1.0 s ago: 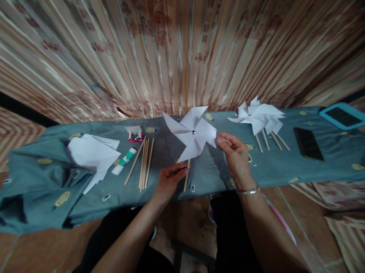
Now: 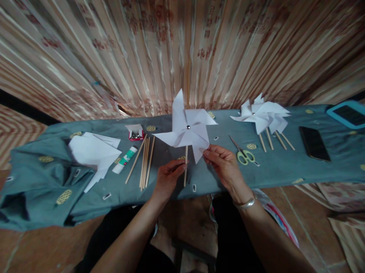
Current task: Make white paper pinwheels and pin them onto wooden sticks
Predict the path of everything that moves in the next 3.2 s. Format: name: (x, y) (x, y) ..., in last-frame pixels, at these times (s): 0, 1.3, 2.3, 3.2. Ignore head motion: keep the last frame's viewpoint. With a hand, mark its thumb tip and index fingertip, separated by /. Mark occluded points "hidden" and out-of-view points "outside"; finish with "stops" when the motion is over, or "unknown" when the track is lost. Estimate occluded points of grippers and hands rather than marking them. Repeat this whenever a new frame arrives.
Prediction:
white paper pinwheel on a wooden stick: (188, 127) (187, 117) (253, 110) (247, 117)
left hand: (188, 165)/(187, 162) (196, 157)/(193, 152) (195, 163)/(191, 154) (189, 174)/(193, 173)
right hand: (203, 152)/(203, 149) (192, 168)/(191, 169) (255, 141)/(255, 144) (206, 151)/(204, 149)

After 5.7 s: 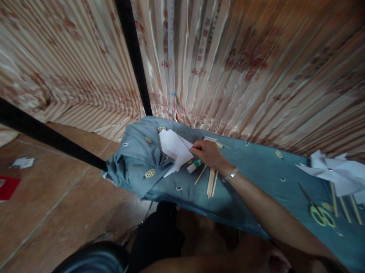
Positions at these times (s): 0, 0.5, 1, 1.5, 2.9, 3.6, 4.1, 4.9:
square white paper sheet: (177, 147) (177, 147) (177, 148) (239, 161) (267, 194) (263, 192) (256, 191) (258, 190)
left hand: outside (275, 264)/(275, 258) (279, 261)/(281, 246) (268, 226)/(275, 230) (244, 194)/(244, 190) (253, 206)/(264, 199) (254, 226)/(255, 203) (254, 225)/(253, 202)
right hand: (189, 150)/(191, 154) (183, 150)/(185, 150) (188, 145)/(188, 149) (262, 168)/(257, 166) (296, 207)/(282, 198) (271, 198)/(269, 199) (270, 198)/(271, 200) (270, 199)/(273, 189)

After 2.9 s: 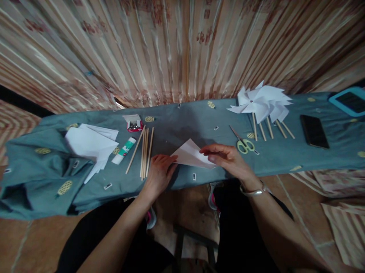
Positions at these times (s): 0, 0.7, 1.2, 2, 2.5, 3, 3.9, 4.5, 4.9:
square white paper sheet: (190, 155) (191, 153) (189, 154) (190, 153) (189, 154) (190, 156) (191, 157) (199, 155) (196, 159)
left hand: (175, 163)/(178, 158) (180, 172)/(188, 161) (191, 186)/(189, 165) (192, 185)/(189, 165) (191, 184)/(189, 165) (177, 183)/(173, 166) (179, 180)/(175, 166) (188, 172)/(198, 161) (187, 170)/(192, 170)
right hand: (204, 159)/(200, 154) (200, 155)/(200, 156) (201, 155)/(202, 156) (197, 158)/(202, 146) (193, 163)/(201, 145) (214, 164)/(217, 147) (208, 161)/(207, 159) (203, 175)/(199, 177) (217, 170)/(202, 161)

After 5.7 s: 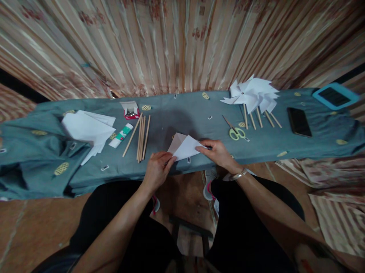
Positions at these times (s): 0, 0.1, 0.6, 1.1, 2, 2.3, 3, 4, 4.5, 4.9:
square white paper sheet: (185, 147) (184, 146) (181, 145) (179, 144) (180, 143) (181, 143) (182, 146) (184, 140) (190, 145) (197, 142)
left hand: (174, 157)/(175, 159) (174, 156)/(174, 158) (172, 153)/(171, 142) (186, 166)/(187, 152) (187, 168)/(187, 153) (186, 168)/(187, 152) (168, 177)/(172, 161) (170, 159)/(165, 142) (177, 144)/(172, 134) (185, 141)/(187, 136)
right hand: (195, 148)/(195, 149) (195, 146)/(195, 147) (191, 140)/(191, 141) (190, 140)/(190, 140) (188, 141)/(191, 131) (189, 149)/(197, 133) (203, 143)/(208, 131) (203, 145)/(201, 138) (210, 136)/(209, 136) (212, 128)/(211, 126)

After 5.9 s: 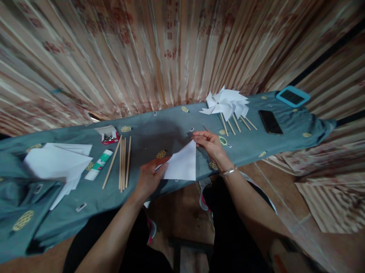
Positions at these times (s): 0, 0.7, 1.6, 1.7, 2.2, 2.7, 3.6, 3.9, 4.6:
square white paper sheet: (182, 163) (138, 132) (137, 124) (133, 125) (127, 125) (136, 126) (137, 127) (136, 127) (141, 130)
green-handled scissors: (221, 140) (214, 138) (166, 155) (163, 158) (161, 174) (160, 169) stops
left hand: (168, 163)/(169, 162) (152, 146)/(150, 146) (141, 136)/(141, 133) (139, 136)/(138, 134) (136, 135)/(134, 133) (145, 138)/(143, 135) (145, 138)/(144, 137) (145, 139)/(143, 137) (146, 142)/(146, 141)
right hand: (192, 138)/(193, 134) (216, 143)/(218, 140) (170, 160)/(168, 155) (168, 165)/(165, 157) (158, 180)/(156, 173) (160, 175)/(158, 169) (159, 175)/(158, 168) (158, 176)/(157, 169) (159, 172)/(159, 167)

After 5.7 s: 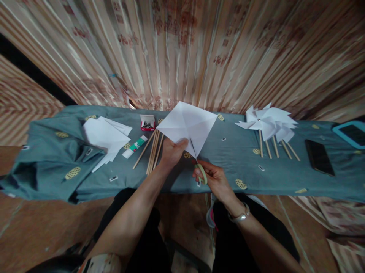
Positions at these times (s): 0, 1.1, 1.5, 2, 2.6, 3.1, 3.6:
square white paper sheet: (186, 127) (191, 129) (192, 130) (193, 131) (193, 131) (192, 132) hidden
green-handled scissors: (198, 165) (200, 163) (201, 163) (201, 163) (202, 163) (202, 163) (199, 176)
left hand: (189, 139)/(186, 139) (193, 144)/(189, 141) (194, 145)/(190, 143) stops
right hand: (194, 170)/(191, 164) (196, 168)/(192, 167) (196, 167)/(193, 168) (196, 167)/(195, 170) (196, 166)/(195, 170) (196, 167)/(194, 169) (198, 182)/(193, 179)

